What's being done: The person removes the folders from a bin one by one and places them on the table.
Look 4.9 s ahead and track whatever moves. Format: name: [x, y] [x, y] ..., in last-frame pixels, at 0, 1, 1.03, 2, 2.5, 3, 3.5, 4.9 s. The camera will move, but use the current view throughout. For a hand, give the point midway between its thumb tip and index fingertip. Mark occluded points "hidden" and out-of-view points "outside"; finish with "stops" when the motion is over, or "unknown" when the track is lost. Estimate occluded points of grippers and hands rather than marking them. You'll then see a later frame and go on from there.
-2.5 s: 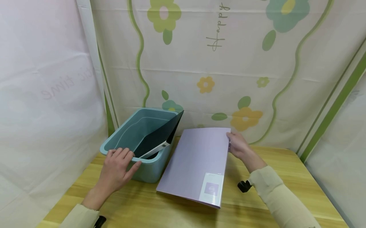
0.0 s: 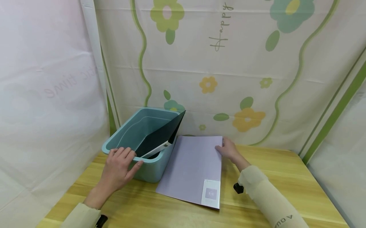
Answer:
right hand: [219, 144] [219, 149] [219, 149] [216, 145] [213, 144] [210, 143] [207, 142] [189, 144]

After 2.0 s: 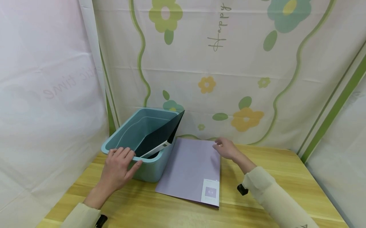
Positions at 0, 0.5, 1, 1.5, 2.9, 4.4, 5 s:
right hand: [215, 145] [212, 144] [209, 142] [206, 142] [188, 143] [172, 145] [169, 143]

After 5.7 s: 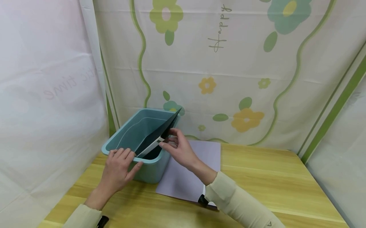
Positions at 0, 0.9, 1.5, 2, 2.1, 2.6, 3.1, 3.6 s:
black folder: [158, 136] [157, 134] [156, 133] [158, 131] [158, 130] [159, 129] stops
right hand: [164, 137] [160, 132] [157, 129] [160, 127] [161, 129] [170, 126] [171, 125] [174, 122]

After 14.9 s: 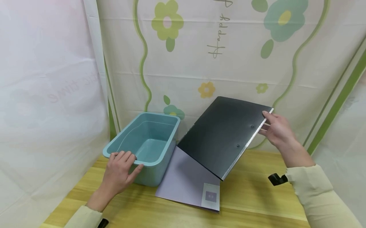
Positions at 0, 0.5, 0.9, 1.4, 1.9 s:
black folder: [225, 135] [230, 140] [231, 144] [235, 147] hidden
right hand: [263, 113] [266, 117] [265, 121] [268, 122] unknown

